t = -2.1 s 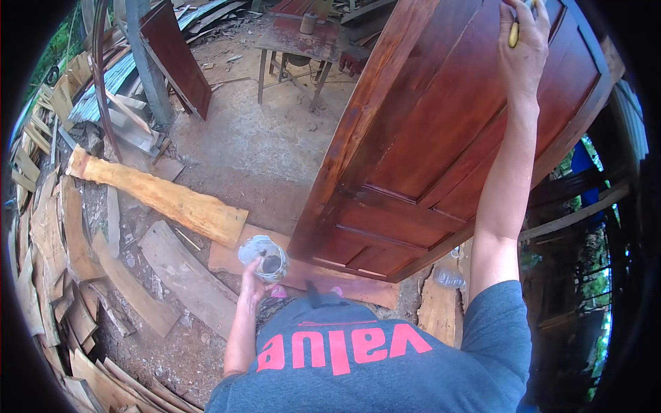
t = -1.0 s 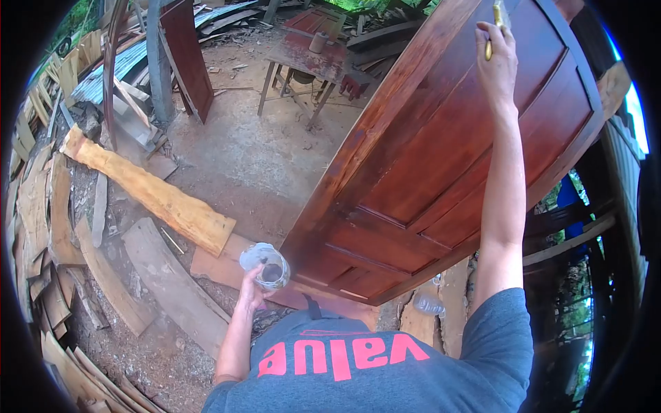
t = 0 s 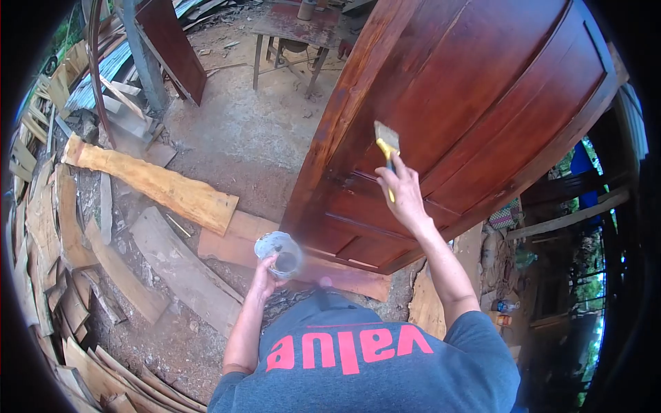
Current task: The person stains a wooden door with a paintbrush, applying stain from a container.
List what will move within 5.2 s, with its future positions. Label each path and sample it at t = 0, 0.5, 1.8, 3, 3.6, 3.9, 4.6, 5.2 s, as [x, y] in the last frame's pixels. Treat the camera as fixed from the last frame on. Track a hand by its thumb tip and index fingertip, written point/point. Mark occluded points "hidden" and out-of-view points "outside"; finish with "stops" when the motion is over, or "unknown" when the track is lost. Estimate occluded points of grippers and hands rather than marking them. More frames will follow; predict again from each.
yellow-handled paintbrush: [389, 157] [531, 121] [463, 236] hidden [514, 223] [493, 235] [430, 266] [452, 250]
clear plastic stain container: [279, 255] [290, 262] [357, 257] [341, 268] [356, 261] [386, 254] [376, 259] [347, 258]
left hand: [273, 255]/[276, 250] [288, 262]/[291, 260] [357, 258]/[353, 252] [342, 268]/[338, 264] [359, 259]/[352, 257] [390, 252]/[382, 251] [381, 261]/[366, 244] [349, 262]/[340, 251]
right hand: [384, 181]/[382, 172] [521, 145]/[520, 134] [465, 244]/[464, 243] [591, 186]/[593, 181] [510, 235]/[509, 232] [576, 200]/[580, 195] [433, 268]/[427, 266] [455, 253]/[451, 253]

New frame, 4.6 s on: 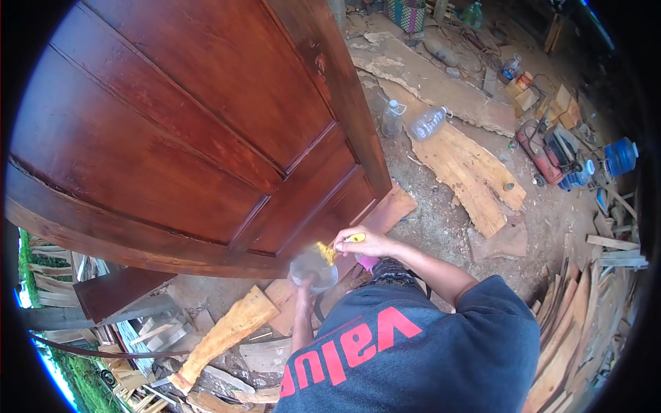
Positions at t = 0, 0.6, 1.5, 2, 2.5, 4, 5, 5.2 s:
yellow-handled paintbrush: [337, 246] [356, 178] [331, 194] [341, 206] [283, 295] hidden [412, 263] [354, 253]
clear plastic stain container: [313, 272] [305, 284] [286, 322] [276, 340] [283, 337] [290, 322] [339, 303] [337, 279]
left hand: [312, 275]/[296, 269] [306, 290]/[298, 283] [283, 326]/[288, 320] [272, 343]/[277, 336] [280, 340]/[284, 333] [287, 327]/[294, 318] [337, 307]/[336, 301] [331, 281]/[325, 279]
right hand: [339, 247]/[336, 248] [361, 177]/[360, 180] [326, 208]/[327, 203] [337, 220]/[338, 215] [283, 296]/[282, 293] [361, 347]/[360, 344] [415, 268]/[415, 266] [345, 253]/[351, 253]

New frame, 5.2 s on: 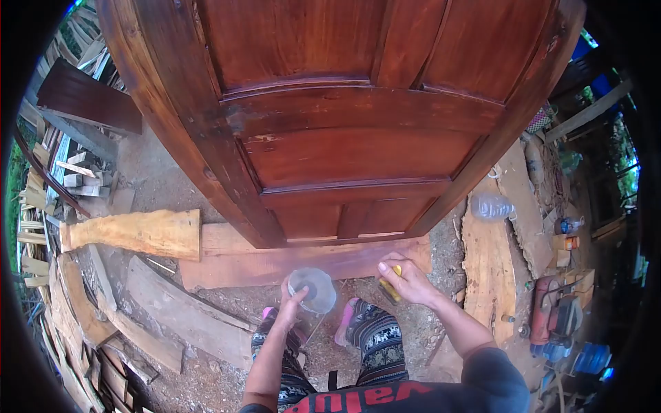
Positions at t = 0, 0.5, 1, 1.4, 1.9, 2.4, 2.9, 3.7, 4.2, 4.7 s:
yellow-handled paintbrush: [390, 283] [367, 256] [474, 219] [396, 218] [313, 265] [406, 234] [515, 203] [444, 249] [425, 259] [482, 225]
clear plastic stain container: [312, 290] [318, 261] [331, 268] [330, 266] [331, 260] [334, 262] [331, 261] [333, 265] [336, 271] [336, 269]
left hand: [304, 288]/[294, 277] [316, 256]/[305, 241] [331, 266]/[330, 249] [331, 265]/[331, 248] [331, 260]/[332, 248] [334, 262]/[335, 249] [331, 261]/[332, 249] [335, 264]/[333, 247] [338, 270]/[337, 255] [339, 269]/[337, 252]
right hand: [380, 274]/[381, 278] [367, 253]/[369, 253] [473, 212]/[473, 214] [397, 223]/[403, 218] [319, 264]/[320, 258] [402, 240]/[404, 236] [489, 203]/[499, 197] [547, 200]/[551, 194] [436, 254]/[433, 254] [485, 236]/[486, 229]

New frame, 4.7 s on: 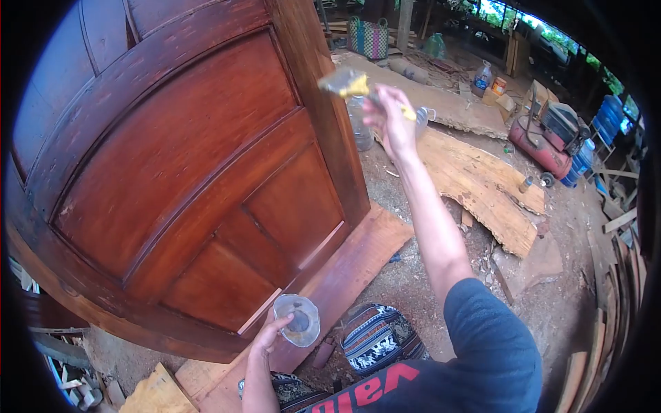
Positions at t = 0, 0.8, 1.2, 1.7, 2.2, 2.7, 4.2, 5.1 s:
yellow-handled paintbrush: [368, 93] [372, 124] [377, 177] [385, 228] [309, 232] [303, 255] [354, 257] [272, 242]
clear plastic stain container: [296, 319] [295, 321] [294, 323] [294, 325] [296, 324] [296, 328] hidden [283, 330]
right hand: [384, 97]/[378, 93] [385, 125]/[381, 123] [389, 171]/[385, 171] [394, 218]/[391, 217] [326, 243]/[321, 234] [331, 275]/[317, 271] [348, 258]/[351, 259] [299, 255]/[288, 253]

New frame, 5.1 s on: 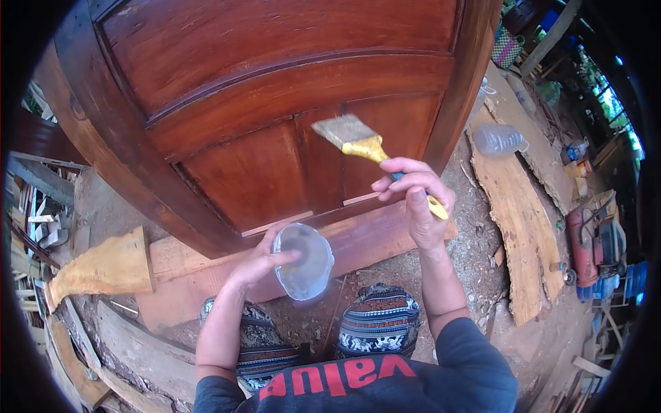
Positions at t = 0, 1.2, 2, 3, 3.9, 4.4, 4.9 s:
yellow-handled paintbrush: [382, 162] [285, 248] [206, 209] [487, 123] [213, 256] [112, 203] [203, 270]
clear plastic stain container: [303, 261] [180, 259] [177, 272] [170, 275] [153, 294] [152, 297] [146, 310]
left hand: [299, 253]/[290, 224] [163, 267]/[176, 251] [164, 281]/[174, 263] [161, 286]/[163, 271] [146, 305]/[150, 289] [143, 309]/[148, 291] [138, 321]/[141, 303]
right hand: [410, 197]/[390, 186] [288, 260]/[285, 252] [219, 236]/[207, 224] [488, 124]/[487, 121] [229, 280]/[220, 276] [134, 228]/[119, 232] [207, 277]/[206, 273]

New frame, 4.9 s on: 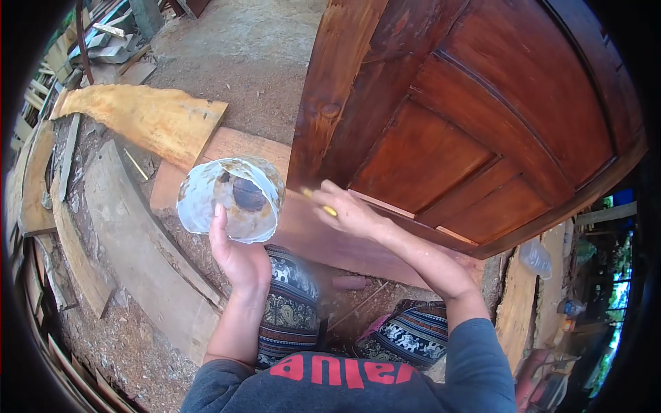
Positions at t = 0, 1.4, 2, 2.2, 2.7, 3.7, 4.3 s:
yellow-handled paintbrush: [318, 201] outside hidden outside [482, 9] [626, 208] [610, 183]
clear plastic stain container: [231, 200] [252, 187] [270, 181] [270, 182] [271, 182] [294, 179] [301, 180]
left hand: [213, 208]/[222, 185] [239, 194]/[245, 179] [255, 189]/[257, 176] unknown
right hand: [317, 211]/[318, 206] outside unknown

